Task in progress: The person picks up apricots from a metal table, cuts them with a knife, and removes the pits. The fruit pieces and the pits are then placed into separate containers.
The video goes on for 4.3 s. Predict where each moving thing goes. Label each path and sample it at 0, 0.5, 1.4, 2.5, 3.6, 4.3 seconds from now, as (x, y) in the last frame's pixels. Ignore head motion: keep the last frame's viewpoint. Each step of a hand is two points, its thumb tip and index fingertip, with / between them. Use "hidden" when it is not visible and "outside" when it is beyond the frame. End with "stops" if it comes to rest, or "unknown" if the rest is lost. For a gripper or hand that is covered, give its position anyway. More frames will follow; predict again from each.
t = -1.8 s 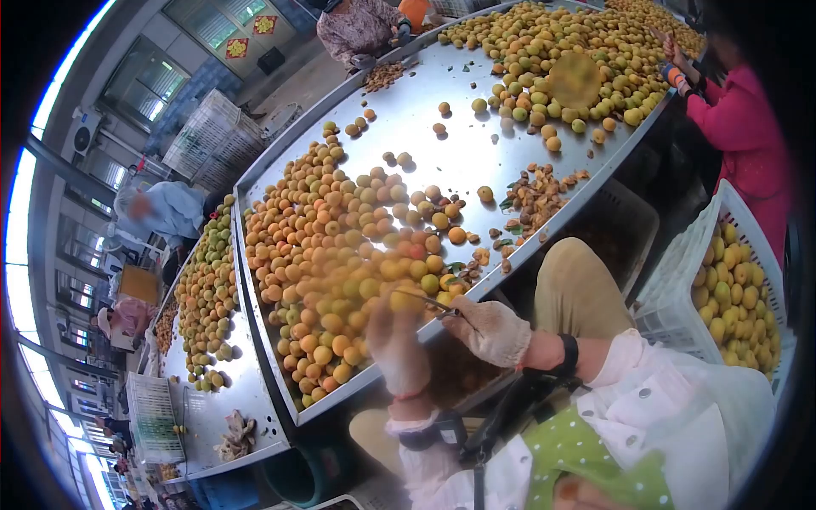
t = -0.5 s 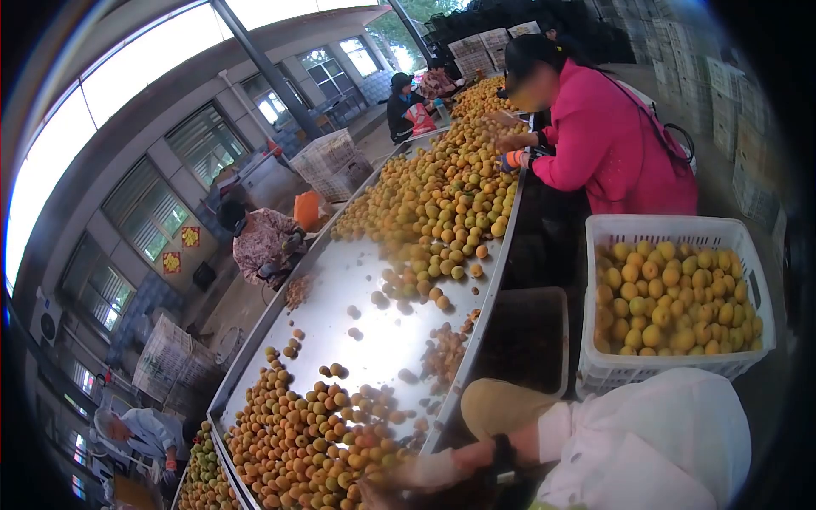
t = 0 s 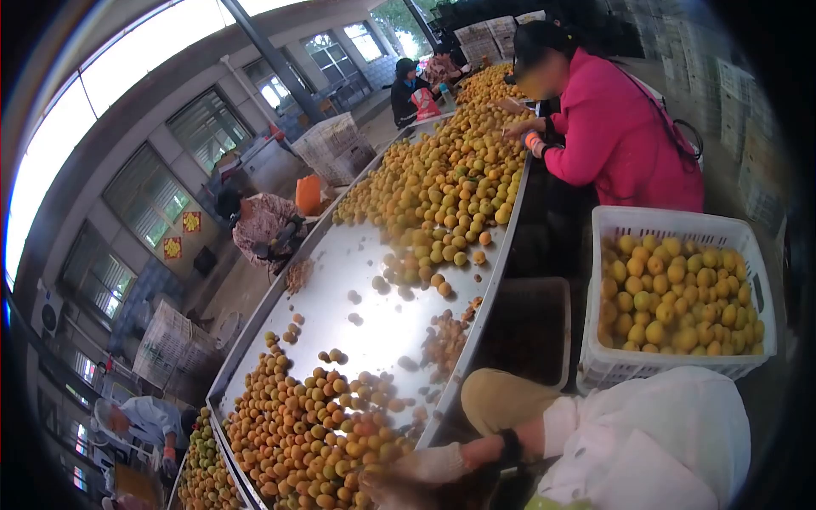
curved knife with red handle: hidden (396, 461) hidden (380, 394) (397, 373) (391, 369)
yellow apricot: hidden (373, 455) (363, 438) (384, 443) (392, 427) (388, 427)
left hand: (381, 474)/(367, 462) (354, 462)/(379, 433) (333, 435)/(359, 422) (409, 438)/(373, 439) (392, 435)/(388, 428) (385, 432)/(391, 421)
right hand: (393, 476)/(388, 478) (391, 459)/(402, 472) (367, 441)/(381, 444) (364, 412)/(358, 408) (380, 395)/(375, 391) (378, 385)/(378, 384)

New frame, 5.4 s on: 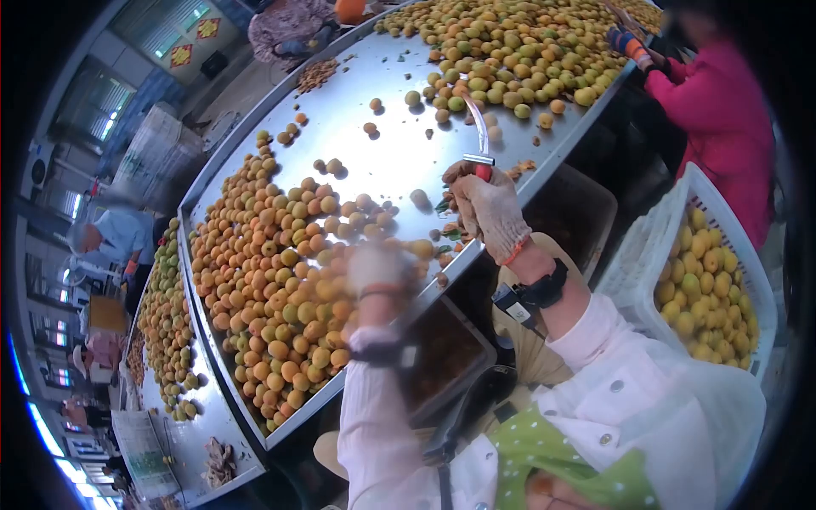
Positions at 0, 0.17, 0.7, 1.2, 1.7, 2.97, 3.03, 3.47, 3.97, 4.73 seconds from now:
curved knife with red handle: (481, 161) (470, 165) (474, 169) (444, 179) (369, 306) (358, 316) (359, 318) (365, 302) (374, 279) (378, 273)
yellow-orange apricot: hidden hidden hidden hidden (307, 317) (330, 313) (338, 309) (345, 301) (348, 285) (364, 267)
left hand: (407, 247)/(395, 241) (403, 242)/(389, 240) (418, 391)/(412, 377) (282, 295)/(272, 292) (299, 330)/(288, 296) (326, 319)/(328, 299) (332, 316)/(336, 289) (329, 303)/(345, 278) (346, 288)/(352, 262) (342, 246)/(388, 254)
right hand: (458, 183)/(452, 180) (445, 189)/(439, 187) (451, 190)/(446, 190) (427, 203)/(422, 201) (369, 318)/(372, 313) (359, 345)/(361, 338) (358, 341)/(356, 334) (373, 319)/(374, 316) (381, 313)/(377, 305) (375, 299)/(378, 298)

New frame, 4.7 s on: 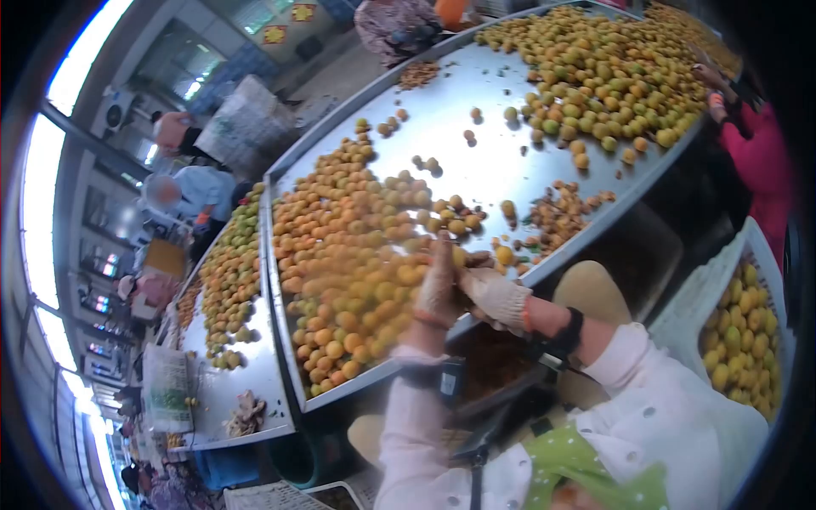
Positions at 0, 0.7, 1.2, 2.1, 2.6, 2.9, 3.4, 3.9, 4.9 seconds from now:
curved knife with red handle: (467, 265) (453, 235) (491, 217) (490, 229) (482, 235) (482, 234) (521, 222) (552, 217) (566, 213)
yellow-orange apricot: (454, 258) (432, 265) (448, 308) hidden hidden hidden (484, 263) (504, 248) (542, 265)
left hand: (439, 234)/(477, 251) (420, 250)/(437, 256) (435, 305)/(449, 288) (461, 280)/(474, 281) (456, 279)/(460, 282) (465, 294)/(457, 284) (471, 271)/(487, 281) (507, 262)/(506, 257) (530, 254)/(539, 256)
right hand: (460, 286)/(461, 288) (439, 237)/(445, 253) (472, 225)/(481, 244) (471, 237)/(474, 255) (455, 234)/(461, 254) (453, 265)/(457, 261) (493, 224)/(504, 244) (527, 215)/(533, 237) (559, 209)/(573, 228)

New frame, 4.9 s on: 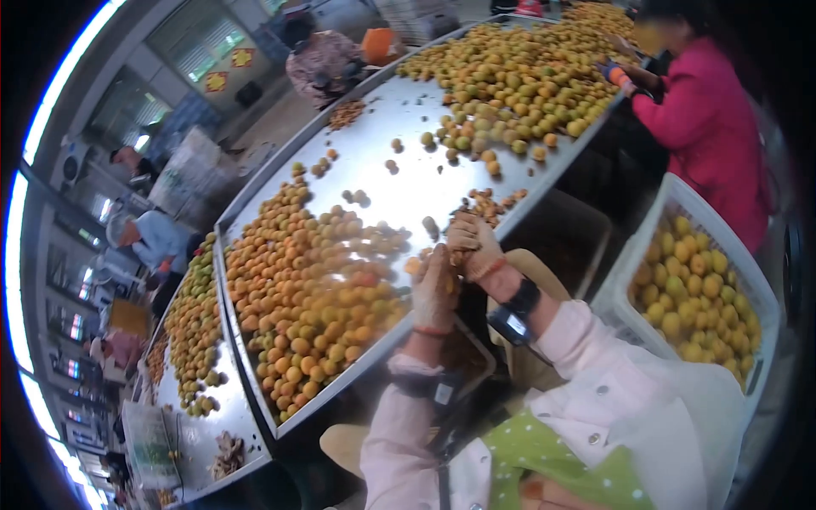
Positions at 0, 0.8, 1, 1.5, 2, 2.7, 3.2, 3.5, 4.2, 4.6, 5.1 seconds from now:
curved knife with red handle: (465, 213) (439, 261) (433, 268) (459, 275) (524, 241) (498, 193) (396, 241) (394, 243) (362, 266) (350, 304) (371, 389)
yellow-orange apricot: (453, 261) (453, 286) (453, 293) (452, 313) (428, 299) (404, 285) (361, 334) hidden hidden hidden hidden
orange apricot: hidden hidden hidden hidden hidden hidden hidden hidden (290, 303) (305, 352) (321, 388)
left hand: (440, 254)/(449, 254) (414, 267)/(426, 261) (430, 296)/(430, 284) (455, 286)/(449, 279) (483, 274)/(489, 280) (407, 282)/(394, 281) (369, 338)/(363, 336) (261, 299)/(251, 300) (281, 298)/(297, 299) (317, 357)/(302, 346) (320, 392)/(306, 372)
right hand: (459, 211)/(474, 224) (429, 282)/(418, 267) (424, 287)/(417, 273) (443, 287)/(442, 273) (497, 250)/(490, 249) (484, 204)/(479, 207) (389, 231)/(382, 246) (385, 233)/(381, 250) (359, 268)/(365, 280) (357, 310)/(351, 314) (373, 397)/(375, 389)

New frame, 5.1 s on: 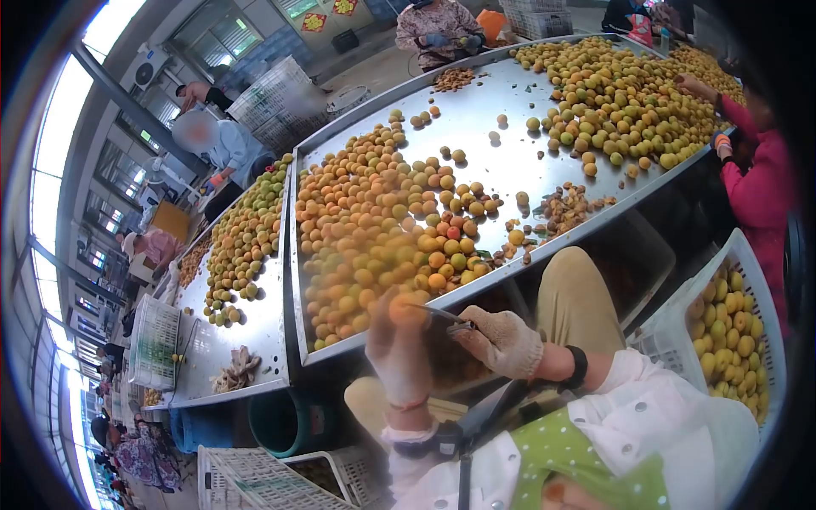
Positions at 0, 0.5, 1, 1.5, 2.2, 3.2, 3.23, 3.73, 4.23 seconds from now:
curved knife with red handle: (459, 324) (448, 324) (456, 305) (472, 299) (485, 275) (462, 222) (461, 221) (453, 204) (507, 174)
orange apricot: (408, 310) (418, 304) (433, 298) (447, 291) (462, 271) (446, 223) (446, 222) (442, 231) (466, 256)
left hand: (408, 313)/(396, 290) (415, 307)/(410, 291) (425, 299)/(433, 293) (426, 283)/(461, 279) (449, 275)/(472, 248) (434, 197)/(457, 207) (432, 196)/(456, 207) (413, 215)/(459, 221) (441, 238)/(458, 239)
right hand: (461, 332)/(461, 326) (449, 332)/(447, 328) (455, 316)/(452, 316) (470, 310)/(468, 332) (484, 284)/(476, 316) (445, 234)/(454, 252) (446, 231)/(457, 247) (457, 203)/(467, 217) (491, 172)/(490, 183)

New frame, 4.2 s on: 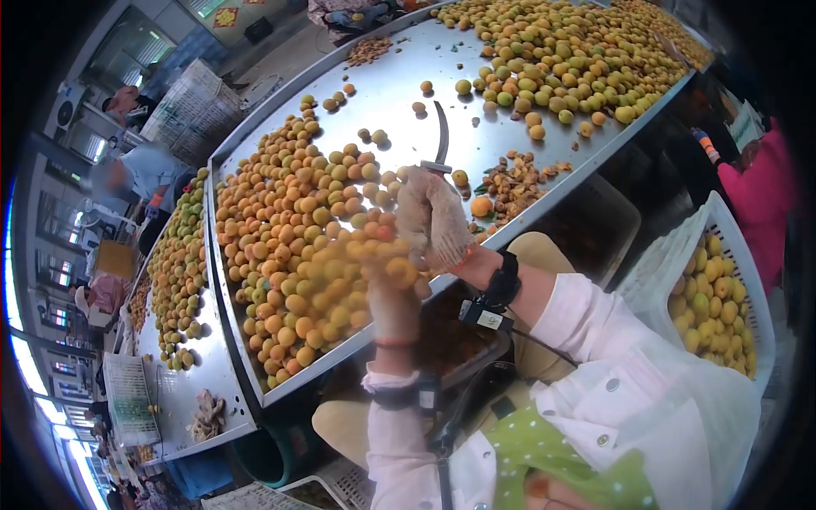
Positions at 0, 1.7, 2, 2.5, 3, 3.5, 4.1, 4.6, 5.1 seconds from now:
curved knife with red handle: (436, 168) (548, 125) (583, 126) (573, 121) (543, 122) (543, 123) (522, 125) (502, 133) (443, 148)
orange apricot: (400, 273) hidden hidden (466, 205) (459, 255) (450, 307) hidden hidden hidden
left hand: (365, 259)/(388, 251) (517, 199)/(505, 187) (522, 197)/(524, 189) (481, 207)/(471, 207) (467, 231)/(453, 225) (455, 310)/(452, 301) (346, 261)/(336, 263) (311, 210)/(303, 204) (322, 215)/(325, 199)
right hand: (414, 170)/(414, 185) (527, 121)/(529, 138) (555, 112)/(553, 126) (549, 110)/(544, 121) (514, 118)/(516, 137) (520, 114)/(520, 138) (494, 123)/(500, 146) (475, 133)/(476, 157) (429, 157)/(429, 169)

